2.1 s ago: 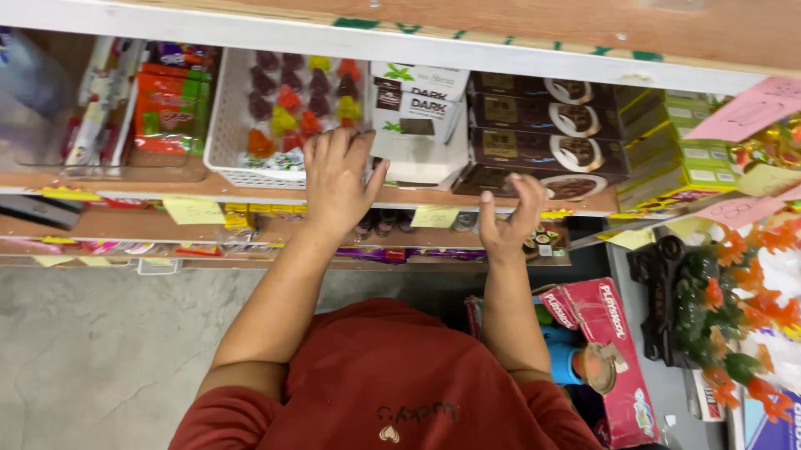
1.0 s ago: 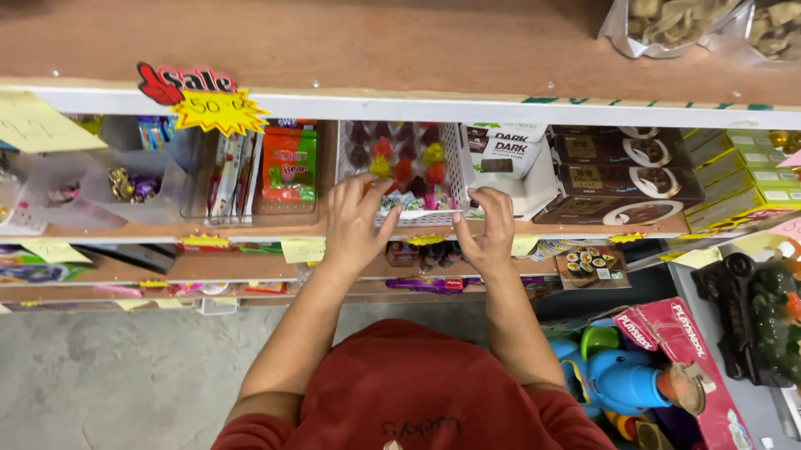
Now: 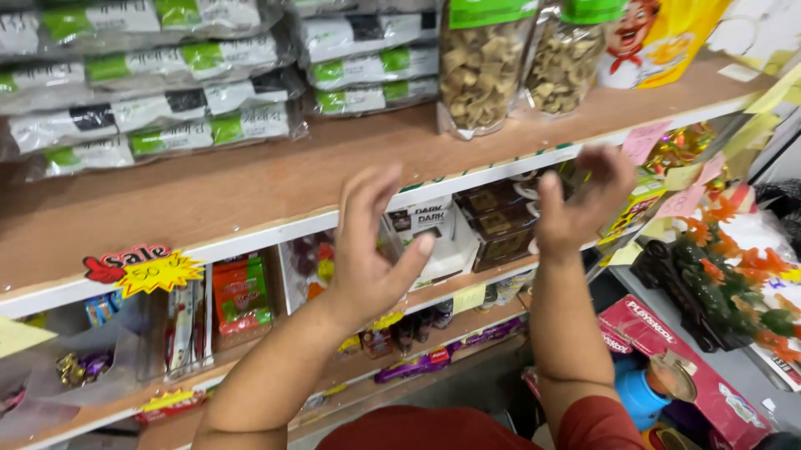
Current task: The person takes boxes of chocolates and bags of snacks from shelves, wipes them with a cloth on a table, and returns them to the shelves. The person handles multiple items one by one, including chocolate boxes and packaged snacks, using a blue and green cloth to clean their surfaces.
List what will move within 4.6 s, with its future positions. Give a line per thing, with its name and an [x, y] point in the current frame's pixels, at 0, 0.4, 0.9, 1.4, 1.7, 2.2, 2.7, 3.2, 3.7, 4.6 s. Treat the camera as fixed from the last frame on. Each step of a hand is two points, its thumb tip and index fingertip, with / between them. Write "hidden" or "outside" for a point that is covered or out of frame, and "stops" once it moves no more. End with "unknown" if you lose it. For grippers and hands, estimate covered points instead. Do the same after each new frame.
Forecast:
green and white seaweed multipack: hidden outside hidden hidden hidden outside outside [74, 106] [507, 299] outside
green and white seaweed multipack: [131, 19] [131, 19] [131, 19] [131, 19] outside outside outside [153, 131] [472, 376] outside
green and white seaweed multipack: [140, 66] [140, 66] [140, 66] [140, 66] [96, 39] [79, 10] outside [63, 214] [419, 436] outside
left hand: [430, 239]/[400, 177] [434, 118]/[381, 27] [94, 39]/outside outside outside [20, 21]/outside outside [23, 228]/outside [340, 349]/[337, 339] outside
right hand: [546, 178]/[601, 154] [514, 125]/[570, 75] [311, 59]/outside unknown

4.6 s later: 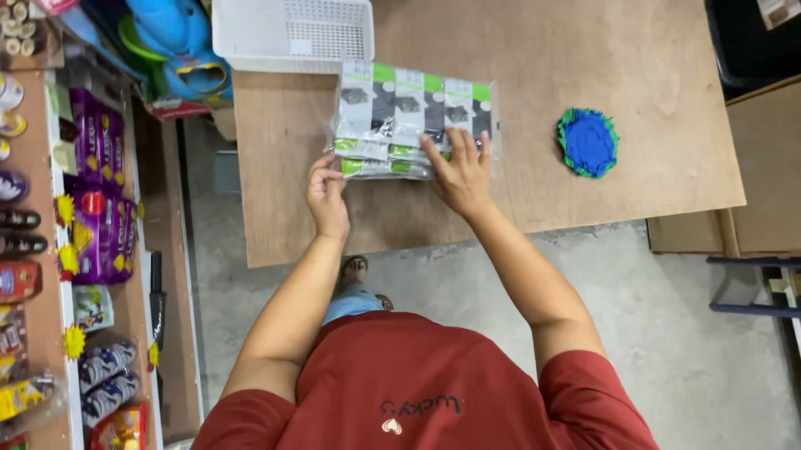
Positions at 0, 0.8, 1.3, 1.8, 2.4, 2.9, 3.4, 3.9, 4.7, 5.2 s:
green and white seaweed multipack: [413, 106] [535, 68] stops
green and white seaweed multipack: [411, 151] [449, 139] [528, 153] [537, 155] [503, 147] [516, 154] [513, 151] [510, 155] [499, 154] [482, 142]
green and white seaweed multipack: [407, 169] [503, 99] stops
blue and green cloth: [588, 141] [588, 141] [621, 147] [630, 143] [520, 159] [491, 174] [491, 163] [491, 160] [547, 147] [560, 157]
left hand: [337, 171]/[337, 175] [402, 127]/[388, 112] [494, 177]/[479, 146] [512, 171]/[492, 140] [478, 152]/[467, 149] [477, 164]/[470, 163] [472, 165]/[470, 166] [472, 158]/[468, 159] [469, 153]/[459, 148] [476, 120]/[466, 114]
right hand: [434, 172]/[425, 135] [531, 146]/[529, 133] [621, 172]/[632, 146] [646, 154]/[659, 152] [517, 167]/[522, 152] [494, 169]/[506, 133] [492, 156]/[506, 120] [487, 157]/[493, 123] [533, 147]/[555, 112] [590, 126]/[585, 123]

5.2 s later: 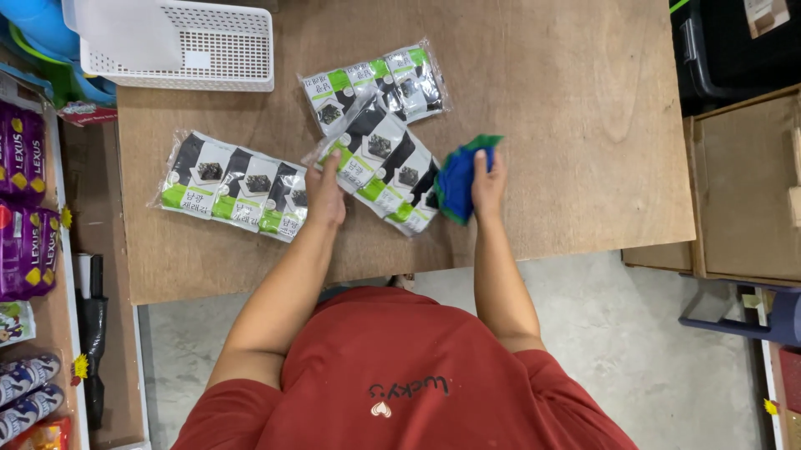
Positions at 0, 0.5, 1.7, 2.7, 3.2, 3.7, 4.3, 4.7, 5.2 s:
green and white seaweed multipack: [379, 165] [374, 224] [388, 127] [366, 145] [390, 186] [384, 177] [384, 186] [371, 172] [356, 158]
blue and green cloth: [466, 179] [401, 183] [416, 166] [439, 169] [405, 128] [423, 117] [423, 125] [423, 126] [393, 161]
left hand: [340, 155]/[337, 146] [379, 167]/[380, 146] [384, 158]/[329, 116] [347, 151]/[356, 143] [363, 167]/[372, 168] [353, 158]/[371, 156] [357, 166]/[374, 162] [343, 168]/[358, 154] [331, 157]/[349, 148]
right hand: [478, 154]/[475, 150] [379, 156]/[389, 142] [413, 158]/[411, 157] [425, 187]/[431, 158] [409, 127]/[420, 94] [420, 126]/[424, 101] [409, 136]/[439, 104] [406, 143]/[418, 116] [392, 165]/[406, 134]

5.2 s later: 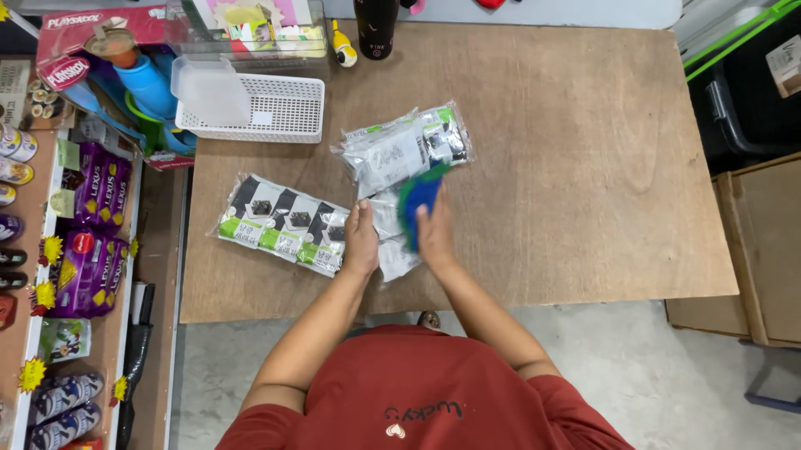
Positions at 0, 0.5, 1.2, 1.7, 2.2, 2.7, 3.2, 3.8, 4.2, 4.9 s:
green and white seaweed multipack: [390, 200] [390, 203] [417, 200] [445, 209] [445, 222] stops
green and white seaweed multipack: [285, 225] [285, 225] [285, 225] [285, 225] [213, 250] [227, 250] [202, 265] [185, 262] [204, 259] [167, 259]
blue and green cloth: [422, 202] [424, 212] [451, 200] [438, 237] [409, 205] [286, 236] [239, 241] [247, 227] [229, 243] [263, 224]
left hand: [365, 199]/[382, 191] [355, 194]/[371, 189] [386, 221]/[379, 210] [335, 208]/[356, 203] [243, 229]/[233, 222] [194, 236]/[185, 235] [209, 257]/[214, 260] [205, 257]/[208, 265] [211, 259]/[215, 261] [231, 233]/[237, 223]
right hand: [419, 207]/[435, 178] [423, 210]/[426, 193] [452, 200]/[453, 204] [454, 243]/[442, 235] [419, 204]/[407, 194] [293, 233]/[292, 212] [238, 249]/[237, 214] [226, 248]/[221, 214] [223, 271]/[211, 232] [264, 228]/[270, 215]

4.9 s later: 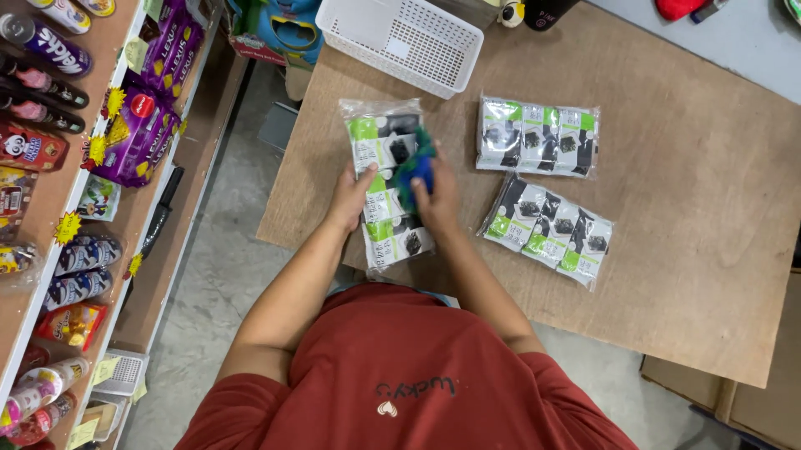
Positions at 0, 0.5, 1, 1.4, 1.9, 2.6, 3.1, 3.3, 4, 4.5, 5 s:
green and white seaweed multipack: [390, 185] [420, 191] [477, 190] [510, 210] [531, 189] [547, 154] [538, 161] [574, 170] [563, 226] stops
blue and green cloth: [416, 170] [454, 146] [529, 168] [592, 160] [589, 174] [564, 206] [601, 214] [646, 213] [691, 211] [607, 187] [589, 185]
left hand: [377, 168]/[379, 158] [417, 174]/[420, 154] [467, 165]/[479, 158] [500, 172]/[511, 174] [503, 149]/[517, 144] [498, 146]/[510, 136] [486, 161]/[498, 149] [511, 166]/[499, 145] [478, 181]/[475, 167] [468, 156]/[456, 150] [489, 149]/[478, 156]
right hand: [417, 175]/[424, 164] [432, 166]/[458, 132] [492, 179]/[523, 157] [550, 168]/[595, 140] [552, 183]/[590, 153] [513, 219]/[548, 192] [587, 210]/[608, 199] [632, 208]/[635, 200] [677, 209]/[677, 204] [609, 198]/[596, 189] [595, 194]/[582, 185]

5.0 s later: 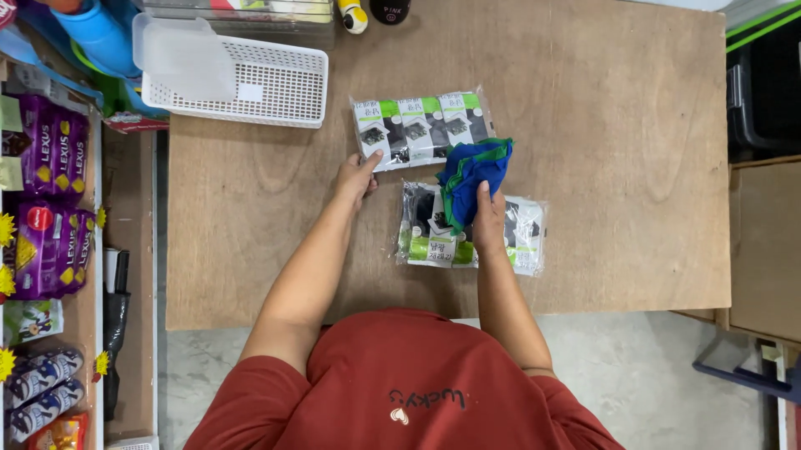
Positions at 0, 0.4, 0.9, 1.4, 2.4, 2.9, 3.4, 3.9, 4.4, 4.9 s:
blue and green cloth: [473, 179] [512, 151] [424, 131] [231, 292] outside hidden hidden hidden hidden hidden
left hand: [379, 153]/[373, 161] [355, 157]/[354, 148] [351, 211]/[353, 183] [194, 310]/[189, 274] outside unknown
right hand: [485, 182]/[475, 172] [497, 167]/[512, 146] [421, 151]/[430, 114] [282, 262]/[270, 229] outside unknown

